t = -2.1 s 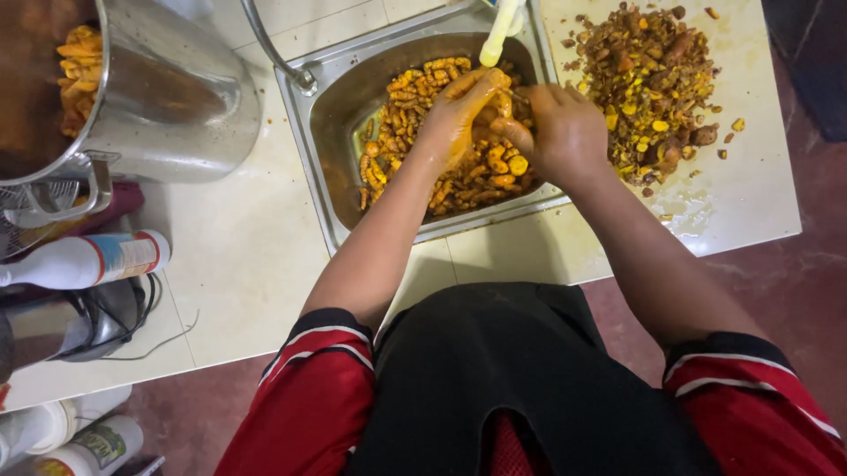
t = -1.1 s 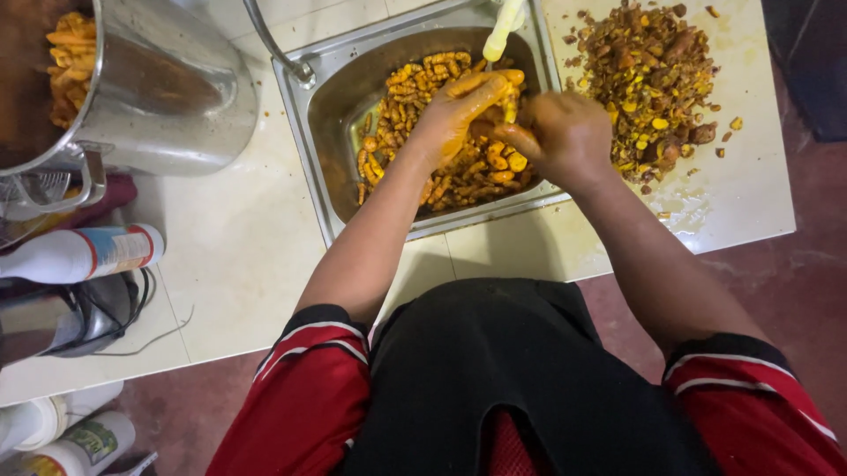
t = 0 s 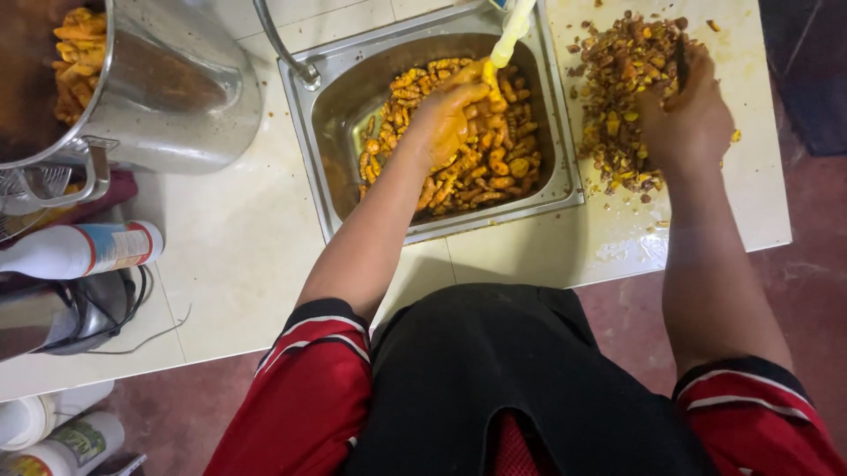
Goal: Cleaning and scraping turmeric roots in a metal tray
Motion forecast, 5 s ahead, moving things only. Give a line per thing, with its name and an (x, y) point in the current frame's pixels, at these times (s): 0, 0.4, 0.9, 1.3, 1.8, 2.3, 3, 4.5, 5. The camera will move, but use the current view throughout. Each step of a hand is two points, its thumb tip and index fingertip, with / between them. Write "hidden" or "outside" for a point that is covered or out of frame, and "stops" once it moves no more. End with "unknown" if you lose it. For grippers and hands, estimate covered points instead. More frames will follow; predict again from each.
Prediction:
black-handled knife: (682, 63) (541, 101) (521, 108) (517, 133) (524, 115) (532, 94) hidden (669, 193) (604, 179)
knobby turmeric root: (490, 90) (509, 101) (504, 103) (512, 107) (483, 87) (510, 106) (508, 128) hidden hidden
left hand: (487, 89)/(494, 64) (508, 92)/(521, 81) (500, 89)/(510, 84) (515, 98)/(522, 93) (476, 63)/(487, 67) (519, 78)/(527, 78) (511, 103)/(515, 103) unknown
right hand: (645, 86)/(689, 61) (512, 130)/(545, 117) (495, 131)/(536, 117) (499, 145)/(534, 144) (674, 59)/(670, 83) (500, 132)/(530, 83) (508, 158)/(539, 125) (700, 171)/(662, 183) (606, 142)/(602, 109)

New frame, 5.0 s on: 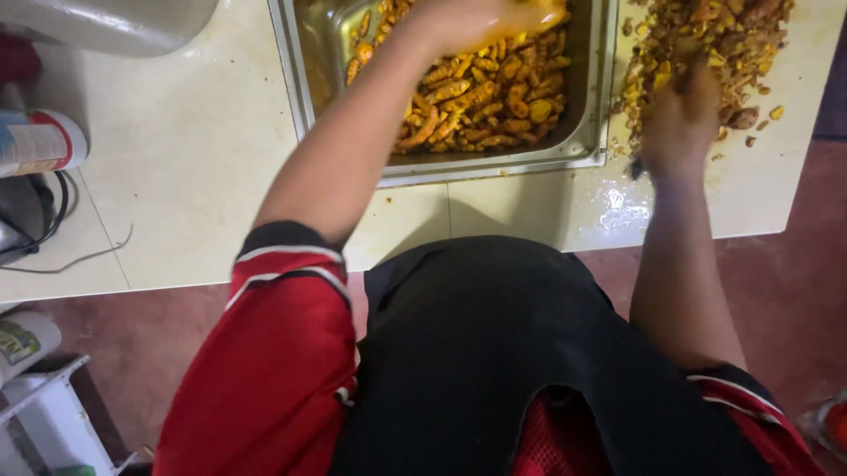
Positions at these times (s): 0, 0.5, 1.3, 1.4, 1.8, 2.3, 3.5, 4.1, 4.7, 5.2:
black-handled knife: (651, 143) (633, 149) (607, 158) (606, 154) (606, 155) (618, 98) (634, 115) (621, 38) (635, 89) hidden
small turmeric root: hidden hidden hidden hidden hidden outside (579, 13) (566, 17) (563, 8) outside

